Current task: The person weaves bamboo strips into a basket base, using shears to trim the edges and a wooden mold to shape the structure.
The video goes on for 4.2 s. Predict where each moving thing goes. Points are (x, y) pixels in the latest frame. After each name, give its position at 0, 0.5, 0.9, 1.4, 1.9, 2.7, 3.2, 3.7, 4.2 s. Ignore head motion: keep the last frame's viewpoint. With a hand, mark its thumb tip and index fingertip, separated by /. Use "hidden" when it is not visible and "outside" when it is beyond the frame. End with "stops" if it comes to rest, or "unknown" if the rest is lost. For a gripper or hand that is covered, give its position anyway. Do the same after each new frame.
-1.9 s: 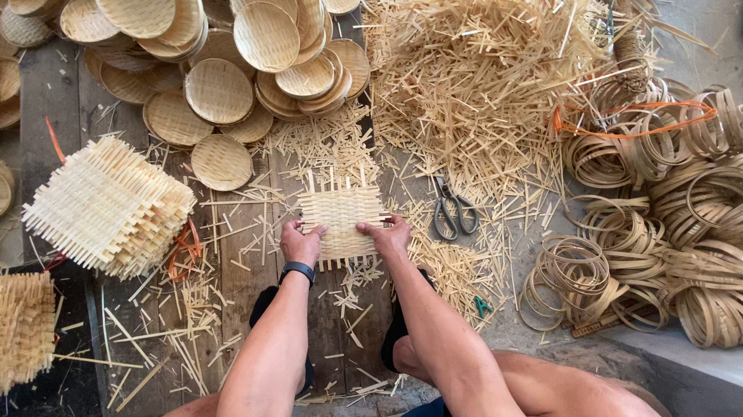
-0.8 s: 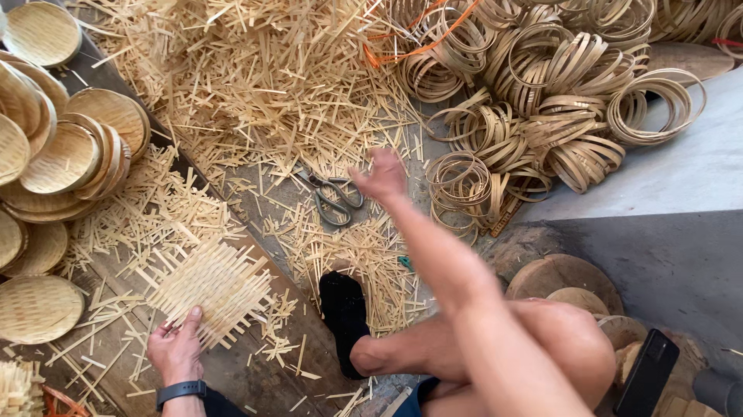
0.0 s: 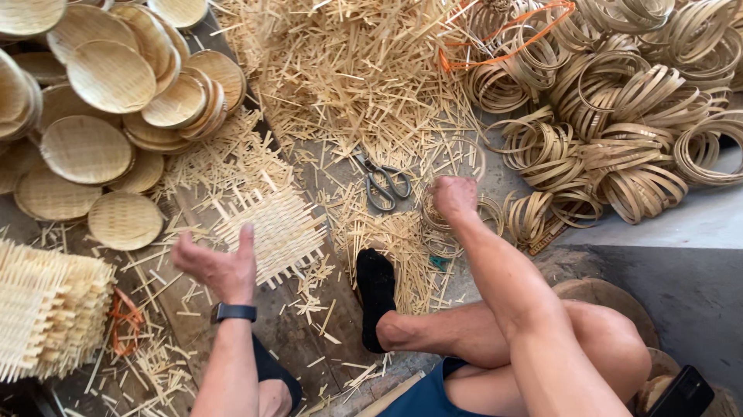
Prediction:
thin bamboo ring: (455, 174) (338, 210) (283, 249) (297, 279) (305, 299) (274, 274) (284, 285) (284, 291) (295, 311)
left hand: (250, 228)/(186, 231) (264, 225)/(279, 210) (232, 249)/(246, 235) (248, 260)/(262, 254) (231, 235)/(259, 277) (234, 274)/(252, 280) (243, 257)/(245, 284) (232, 254)/(247, 273) (199, 263)/(252, 297)
right hand: (429, 187)/(438, 190) (315, 261)/(331, 252) (272, 303)/(277, 277) (269, 260)/(254, 247) (274, 266)/(264, 266) (305, 235)/(308, 253) (285, 227)/(312, 250) (258, 259)/(262, 242) (265, 284)/(264, 280)

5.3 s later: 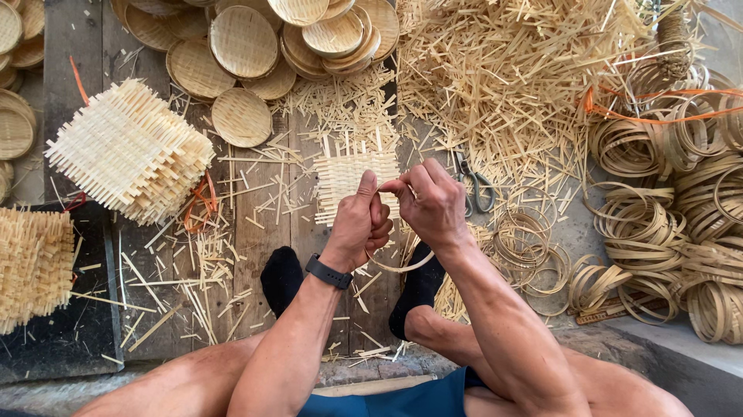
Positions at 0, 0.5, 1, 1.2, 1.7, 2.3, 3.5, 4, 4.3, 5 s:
woven bamboo mat: (352, 176) (352, 176) (352, 176) (352, 176) (352, 176) (352, 176) (352, 176) (362, 166) (364, 160) (363, 158)
thin bamboo ring: (398, 232) (392, 222) (382, 214) (383, 210) (361, 191) stops
left hand: (363, 173)/(368, 217) (356, 173)/(358, 214) (348, 170)/(349, 198) (356, 175)/(347, 199) (331, 186)/(327, 183) (326, 193)/(326, 186) (333, 200)/(328, 193) (362, 171)/(361, 164) (361, 169)/(359, 166) (358, 167)/(355, 170)
right hand: (386, 179)/(408, 186) (391, 174)/(409, 180) (403, 168)/(416, 190) (403, 169)/(418, 183) (388, 183)/(392, 181) (383, 191)/(387, 186) (388, 200)/(392, 195) (354, 217)/(350, 231) (355, 221)/(351, 232) (388, 194)/(381, 204)

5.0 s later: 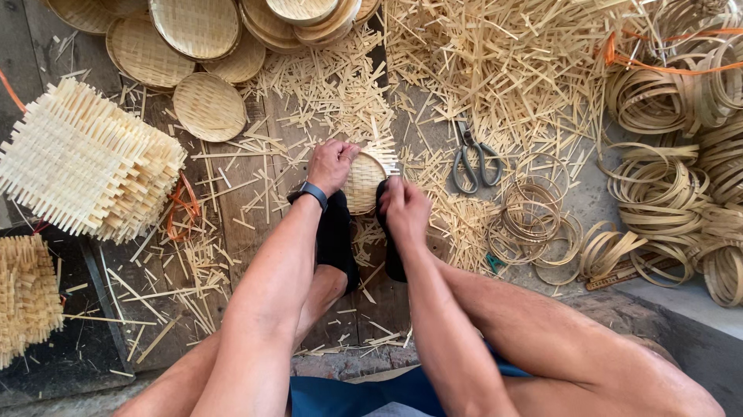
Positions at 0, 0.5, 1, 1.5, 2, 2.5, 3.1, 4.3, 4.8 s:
woven bamboo mat: (365, 180) (361, 182) (380, 177) hidden hidden hidden hidden hidden hidden
metal shears: (474, 160) (474, 160) (474, 160) (470, 170) (449, 212) (435, 191) (438, 179) (432, 174) (421, 173)
round wooden mold with knob: hidden hidden (369, 163) (365, 164) (365, 167) (378, 169) (379, 171) (373, 178) (372, 183)
left hand: (357, 149)/(354, 151) (353, 155)/(354, 155) (362, 186)/(365, 186) (375, 181)/(370, 151) (381, 182)/(354, 158) (393, 184)/(366, 162) (387, 187)/(374, 160) (375, 191)/(374, 167) (380, 189)/(371, 166)
right hand: (394, 181)/(386, 191) (378, 164)/(385, 176) (507, 175)/(514, 177) (471, 192)/(483, 174) (442, 223)/(463, 209) (450, 202)/(456, 190) (448, 184)/(464, 181) (445, 179)/(462, 170) (427, 187)/(448, 170)

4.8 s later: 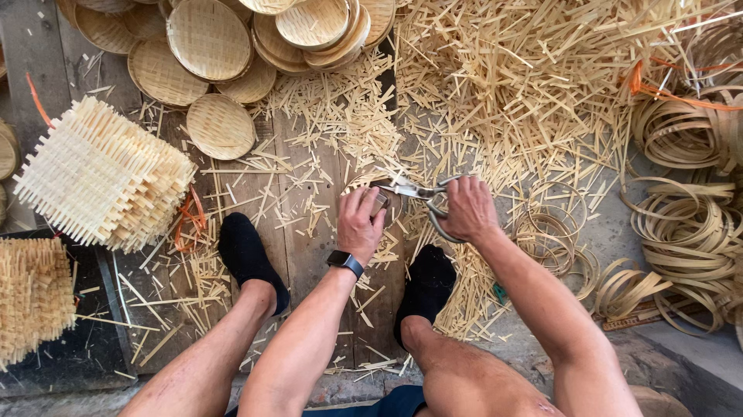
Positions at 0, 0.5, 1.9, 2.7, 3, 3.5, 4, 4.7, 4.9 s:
thin bamboo ring: hidden hidden (374, 208) (384, 222) (379, 222) (297, 134) outside hidden hidden
metal shears: (427, 197) (417, 194) (478, 176) stops
round wooden mold with knob: (376, 205) (371, 202) (375, 214) (385, 222) (381, 222) (378, 222) (400, 226) (367, 203) (362, 205)
left hand: (384, 212)/(376, 188) (383, 206)/(358, 189) (360, 196)/(352, 185) (366, 229)/(372, 227) (360, 228)/(365, 225) (367, 208)/(373, 200) (185, 89)/(220, 106) (187, 177)/(166, 177) (63, 215)/(57, 219)
right hand: (434, 211)/(457, 194) (432, 202)/(449, 190) (427, 201)/(435, 190) (402, 228)/(403, 232) (404, 225)/(405, 231) (389, 228)/(393, 227) (416, 219)/(412, 223) (379, 213)/(376, 212) (378, 212)/(371, 218)

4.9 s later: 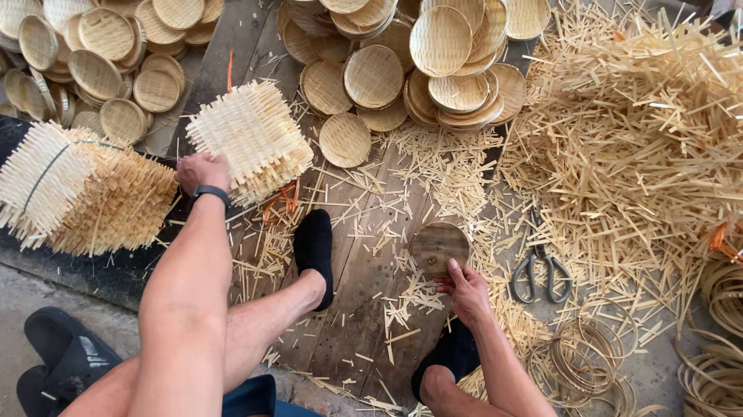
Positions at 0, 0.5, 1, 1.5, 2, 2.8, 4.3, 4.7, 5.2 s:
woven bamboo mat: (243, 131) (298, 89) (446, 250) (443, 247) (458, 245) stops
thin bamboo ring: hidden hidden hidden hidden hidden (484, 308) (478, 289) (476, 285) (463, 246)
left hand: (216, 156)/(209, 158) (263, 117)/(230, 109) (419, 246)/(413, 239) (421, 244)/(412, 228) (440, 227)/(425, 208) (493, 231)/(489, 277) (460, 241)/(451, 260) (459, 242)/(447, 259) (435, 227)/(433, 227)
right hand: (453, 261)/(442, 264) (461, 259)/(458, 261) (470, 267)/(477, 262) (507, 267)/(516, 263) (605, 304)/(605, 306) (492, 284)/(495, 266) (525, 259)/(516, 284) (520, 252)/(522, 283) (495, 252)/(497, 252)

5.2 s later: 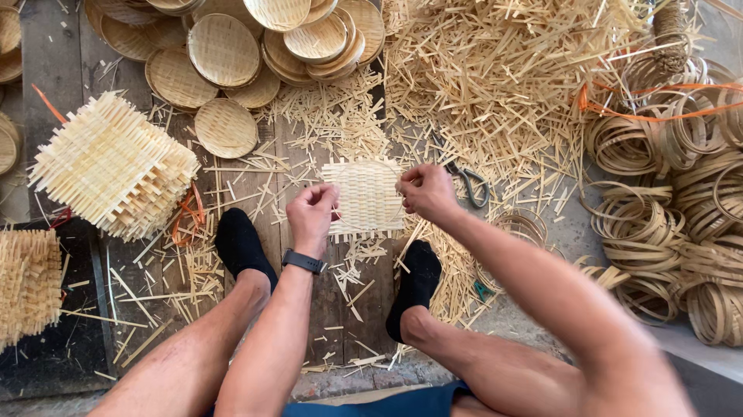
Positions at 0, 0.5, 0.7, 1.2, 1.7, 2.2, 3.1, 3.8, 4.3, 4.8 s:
metal shears: (468, 183) (468, 183) (468, 183) (468, 183) (468, 183) (468, 183) (468, 183) (457, 201) (421, 223) (413, 207)
round wooden mold with knob: hidden hidden hidden hidden hidden hidden (376, 170) (375, 187) (365, 192) (369, 195)
woven bamboo mat: (365, 198) (365, 198) (365, 198) (365, 198) (365, 198) (369, 199) (379, 161) hidden hidden hidden
thin bamboo ring: (369, 195) (364, 200) (363, 200) (365, 203) (361, 204) (368, 205) (371, 166) hidden hidden hidden
left hand: (335, 187)/(334, 188) (337, 199)/(332, 194) (336, 198)/(331, 193) (337, 201)/(330, 197) (337, 197)/(330, 196) (369, 173)/(365, 172) (370, 182)/(360, 169) (384, 210)/(375, 178) (380, 203)/(361, 181) (384, 209)/(367, 184)
right hand: (399, 187)/(401, 186) (393, 196)/(395, 189) (391, 194)/(393, 188) (391, 195)/(392, 190) (387, 201)/(390, 194) (358, 230)/(353, 238) (489, 155)/(499, 160) (450, 221)/(464, 215) (418, 234)/(439, 219) (419, 213)/(439, 203)

